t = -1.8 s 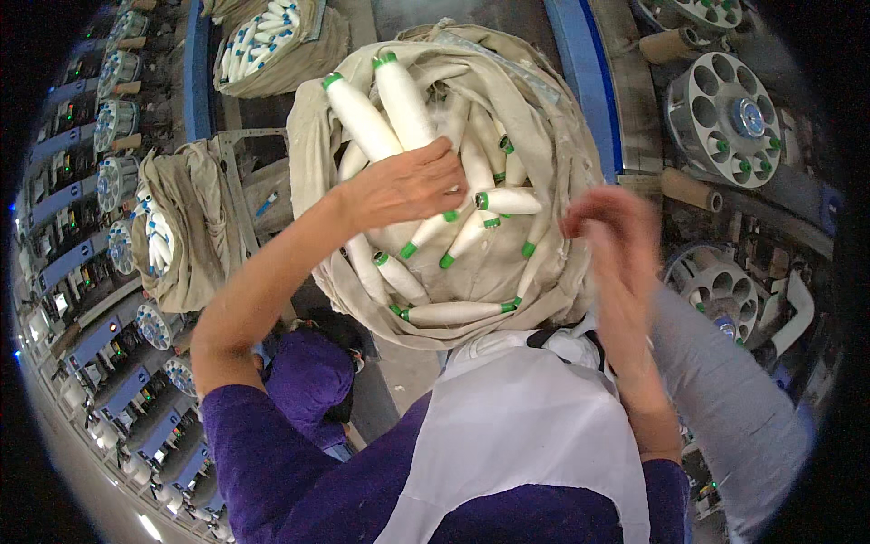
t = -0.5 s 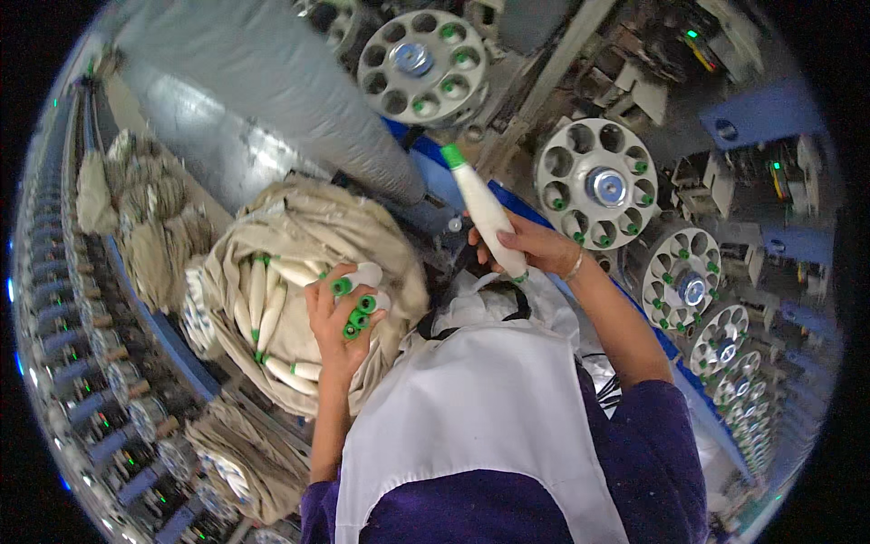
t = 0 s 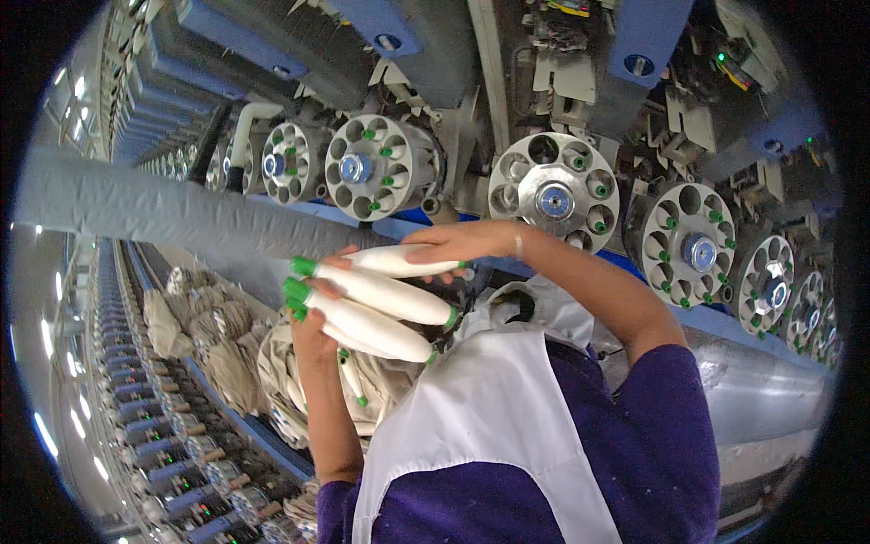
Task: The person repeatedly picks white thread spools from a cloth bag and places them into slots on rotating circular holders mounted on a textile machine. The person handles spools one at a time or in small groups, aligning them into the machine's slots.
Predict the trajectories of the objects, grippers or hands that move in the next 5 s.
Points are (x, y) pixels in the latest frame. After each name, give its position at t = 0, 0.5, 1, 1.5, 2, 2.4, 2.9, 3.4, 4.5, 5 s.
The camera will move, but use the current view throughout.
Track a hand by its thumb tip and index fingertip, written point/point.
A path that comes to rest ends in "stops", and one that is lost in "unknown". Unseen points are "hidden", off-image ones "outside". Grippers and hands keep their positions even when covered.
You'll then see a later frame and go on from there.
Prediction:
bunch of white thread spools: (374, 313) (384, 285) (459, 239) (428, 253) (294, 306) (274, 317) (261, 289) (263, 248) (295, 214) (282, 254)
white thread spool with green tip: (401, 260) (412, 227) (470, 204) hidden hidden hidden hidden hidden hidden hidden
left hand: (317, 319)/(334, 297) (322, 292)/(341, 273) (464, 249)/(452, 220) (416, 246)/(416, 229) (250, 311)/(260, 297) (240, 319)/(248, 307) (231, 292)/(240, 283) (226, 252)/(237, 244) (283, 192)/(288, 191) (240, 256)/(252, 255)
right hand: (404, 246)/(418, 273) (503, 177)/(496, 196) (525, 179)/(519, 195) (543, 186)/(544, 158) (345, 267)/(361, 275) (309, 248)/(317, 267) (309, 245)/(313, 268) (322, 202)/(328, 216) (322, 173)/(317, 179) (316, 235)/(330, 236)

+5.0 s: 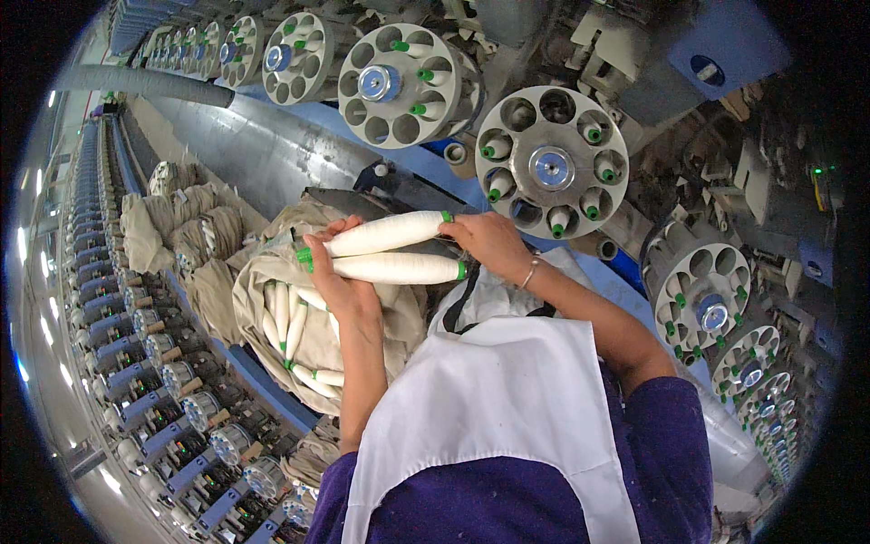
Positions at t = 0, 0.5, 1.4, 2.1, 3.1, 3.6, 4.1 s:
beige cloth bag of green-tipped spools: (324, 310) (324, 310) (324, 310) (324, 310) (324, 310) (324, 310) (338, 281)
bunch of white thread spools: (387, 252) (408, 252) (447, 233) (379, 214) (500, 101) hidden hidden
left hand: (305, 241)/(329, 241) (329, 228)/(353, 232) (463, 209)/(460, 189) (292, 200)/(309, 184) (512, 72)/(511, 69) (332, 325)/(310, 318) (301, 376)/(289, 368)
right hand: (444, 230)/(458, 231) (479, 198)/(481, 214) (577, 138)/(588, 135) (439, 212)/(456, 217) (572, 177)/(572, 168) (472, 244)/(462, 230) (393, 280)/(386, 243)

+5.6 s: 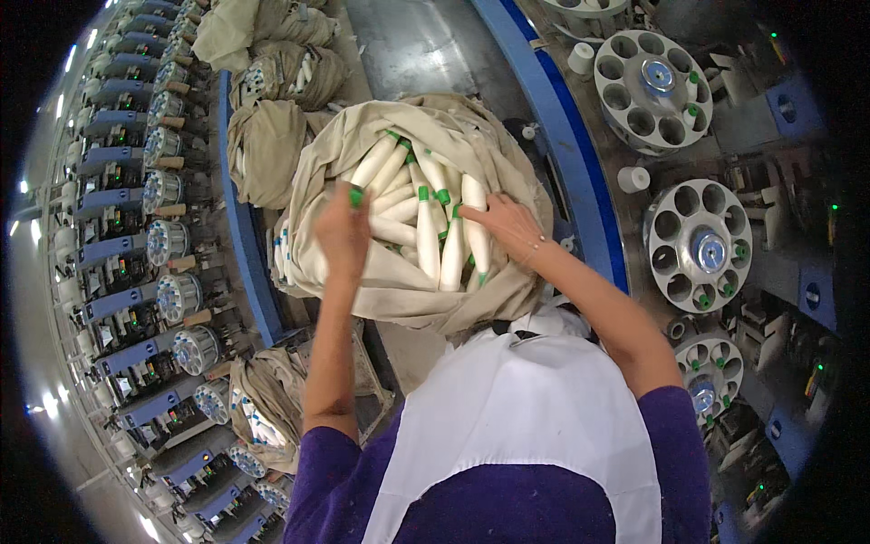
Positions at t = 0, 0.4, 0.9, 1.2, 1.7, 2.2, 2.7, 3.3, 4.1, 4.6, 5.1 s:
bunch of white thread spools: (356, 201) (427, 270) (317, 174) (425, 199) (405, 221) (545, 209) (625, 155) (482, 42) (676, 236) (670, 276) (687, 183)
white thread spool with green tip: (476, 224) (593, 211) (722, 224) (765, 273) (644, 209) (626, 168) (650, 132) (544, 34) hidden hidden hidden
left hand: (356, 203)/(345, 200) (430, 263)/(419, 242) (328, 175)/(345, 152) (422, 188)/(443, 180) (407, 226)/(410, 209) (540, 227)/(513, 199) (621, 86)/(602, 87) outside/(447, 8) (678, 233)/(675, 222) (670, 279)/(683, 274) (717, 129)/(717, 134)
right hand: (490, 222)/(466, 211) (585, 221)/(574, 205) (710, 234)/(713, 214) (750, 270)/(757, 258) (632, 253)/(649, 222) (631, 200)/(617, 174) (644, 159)/(621, 159) (633, 88)/(611, 103) (693, 284)/(689, 271) (707, 332)/(701, 317) (673, 234)/(667, 232)

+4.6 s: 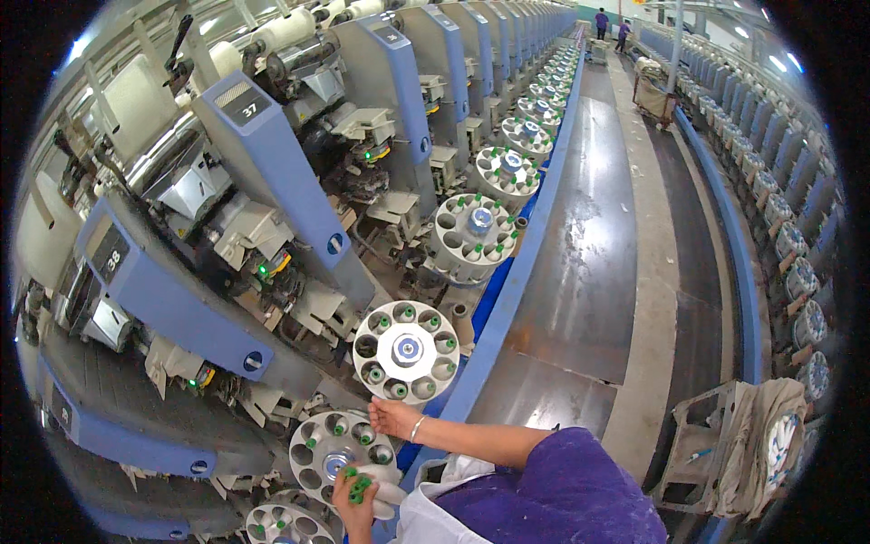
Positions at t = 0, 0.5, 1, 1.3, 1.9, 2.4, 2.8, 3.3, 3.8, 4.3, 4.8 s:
bunch of white thread spools: (374, 490) (320, 528) (337, 540) (334, 539) (335, 531) outside (350, 531) (356, 541) (353, 543) (364, 528) (364, 511)
left hand: (375, 489)/(364, 480) (275, 541)/(274, 525) outside outside/(295, 543) (296, 533)/(300, 529) outside (322, 537)/(316, 533) outside/(317, 541) outside outside/(326, 540) (336, 498)/(337, 494)
right hand: (371, 397)/(370, 412) (353, 495)/(357, 494) (338, 448)/(346, 456) (358, 453)/(359, 444) (349, 513)/(342, 506) (355, 456)/(368, 464) (365, 470)/(366, 465) (349, 494)/(348, 501) (370, 497)/(386, 502) (366, 468)/(377, 472) (344, 414)/(352, 425)

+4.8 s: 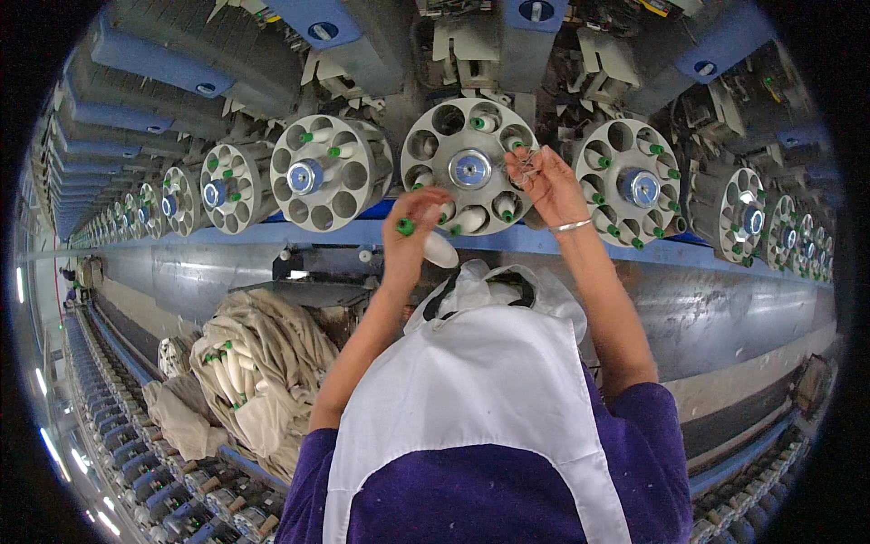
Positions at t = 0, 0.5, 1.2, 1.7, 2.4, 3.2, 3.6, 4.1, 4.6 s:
bunch of white thread spools: (431, 243) (337, 217) (371, 212) (260, 194) (330, 177) (384, 155) (419, 149) (419, 149) hidden
left hand: (429, 204)/(430, 200) (258, 197)/(273, 185) (288, 198)/(305, 194) (182, 226)/(207, 216) (279, 189)/(290, 176) (363, 159)/(361, 151) (449, 200)/(450, 176) (476, 215)/(484, 204) (352, 313)/(343, 304)
right hand: (540, 153)/(532, 169) (410, 230)/(411, 227) (475, 176)/(468, 173) (453, 183)/(456, 182) (384, 186)/(377, 161) (407, 251)/(413, 256) (513, 269)/(516, 275) (493, 206)/(483, 195) (505, 170)/(492, 155)

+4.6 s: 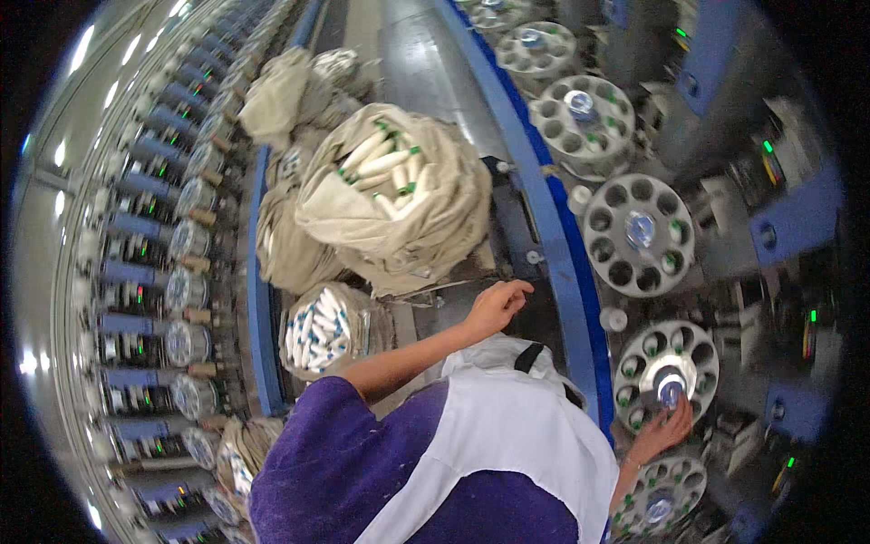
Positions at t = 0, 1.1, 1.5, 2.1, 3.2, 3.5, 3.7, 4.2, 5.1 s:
bunch of white thread spools: hidden (351, 202) (313, 154) (357, 159) (407, 138) (508, 148) (583, 194) (610, 208) (609, 191)
white thread spool with green tip: hidden (397, 173) (397, 173) (406, 174) (543, 171) (597, 191) (615, 226) (654, 284) (688, 296)
left hand: (520, 302)/(526, 290) (355, 210)/(350, 195) (334, 172)/(341, 167) (361, 182)/(370, 182) (411, 149)/(413, 139) (501, 141)/(511, 139) (580, 155)/(589, 168) (607, 196)/(611, 198) (612, 147)/(618, 152)
right hand: (670, 405)/(680, 391) (426, 199)/(420, 196) (421, 203)/(420, 203) (402, 206)/(400, 197) (538, 181)/(543, 180) (612, 196)/(579, 196) (620, 221)/(609, 224) (647, 273)/(657, 273) (735, 309)/(711, 296)

